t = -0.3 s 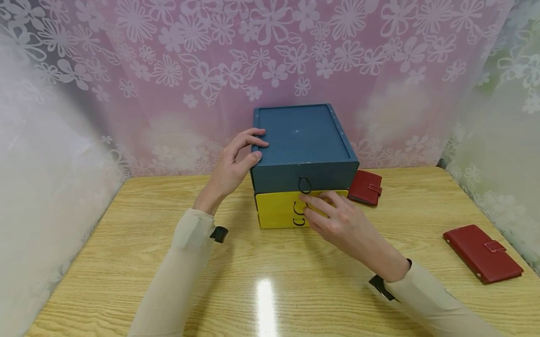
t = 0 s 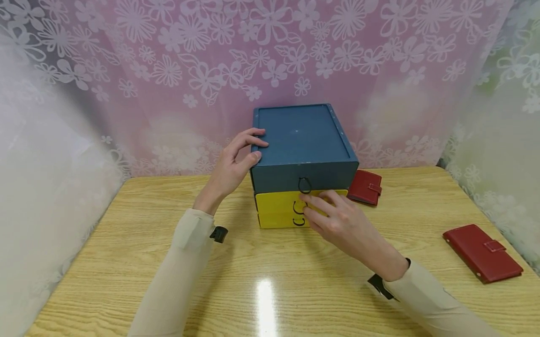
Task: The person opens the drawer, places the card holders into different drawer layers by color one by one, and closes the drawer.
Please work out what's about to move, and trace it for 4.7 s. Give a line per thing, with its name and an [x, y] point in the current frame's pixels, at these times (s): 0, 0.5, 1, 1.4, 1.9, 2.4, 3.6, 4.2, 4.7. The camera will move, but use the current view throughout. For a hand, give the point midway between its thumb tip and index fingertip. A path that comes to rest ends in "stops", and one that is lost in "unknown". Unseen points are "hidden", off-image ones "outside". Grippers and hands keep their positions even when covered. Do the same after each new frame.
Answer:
right hand: [311, 216] [310, 215] [310, 218] [315, 227] [313, 230] [314, 224] [313, 225] [315, 234] [315, 240]

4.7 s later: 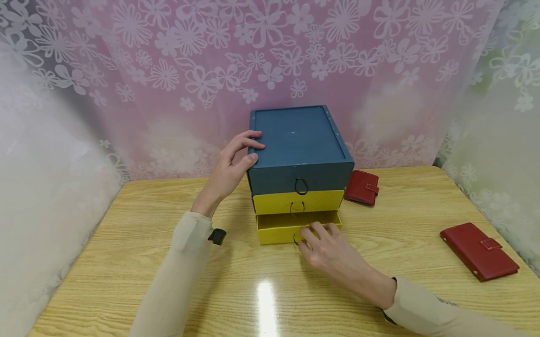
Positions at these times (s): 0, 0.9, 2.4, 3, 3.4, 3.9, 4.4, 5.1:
yellow drawer with loop handle: [298, 228] [298, 232] [300, 239] [301, 243] stops
right hand: [313, 240] [313, 248] [310, 266] [312, 274] [315, 279] [309, 279] [323, 264] [344, 240]

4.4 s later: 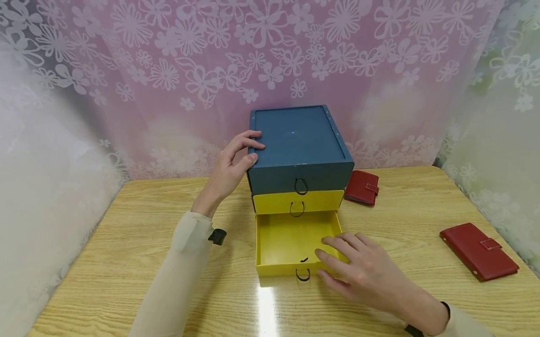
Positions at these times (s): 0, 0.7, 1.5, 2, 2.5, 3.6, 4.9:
red leather card holder: [479, 252] [479, 252] [479, 252] [479, 252] [479, 252] [452, 238] [421, 221]
right hand: [322, 264] [344, 240] [376, 224] [407, 223] [426, 226] [445, 238] [429, 228]

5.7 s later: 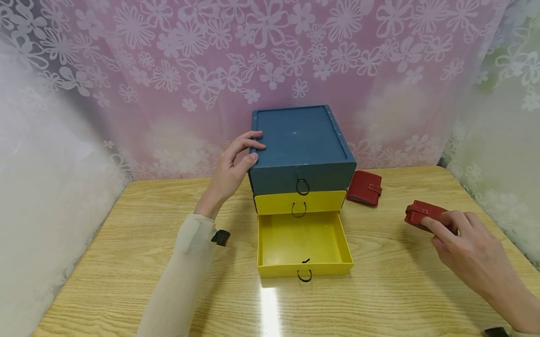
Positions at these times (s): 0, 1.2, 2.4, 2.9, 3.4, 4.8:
red leather card holder: [429, 217] [404, 220] [370, 228] [352, 231] [338, 234] [316, 231]
right hand: [434, 230] [414, 234] [380, 245] [360, 250] [347, 254] [323, 238]

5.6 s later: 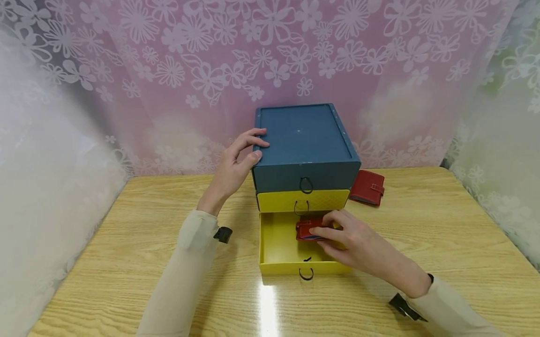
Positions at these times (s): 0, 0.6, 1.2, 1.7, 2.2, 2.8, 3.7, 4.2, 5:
right hand: [320, 239] [324, 241] [323, 239] [330, 234] [357, 229] [369, 220] [375, 208] [377, 202] [380, 200]

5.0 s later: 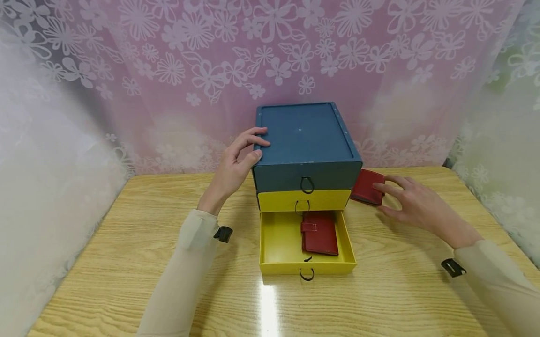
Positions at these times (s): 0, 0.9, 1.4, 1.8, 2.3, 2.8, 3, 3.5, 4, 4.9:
red leather card holder: [368, 187] [368, 186] [370, 186] [372, 186] [370, 192] [377, 193] [379, 194] [382, 197] [385, 199] [389, 203]
right hand: [382, 199] [374, 197] [377, 196] [378, 193] [381, 196] [389, 197] [391, 198] [395, 202] [398, 204] [401, 210]

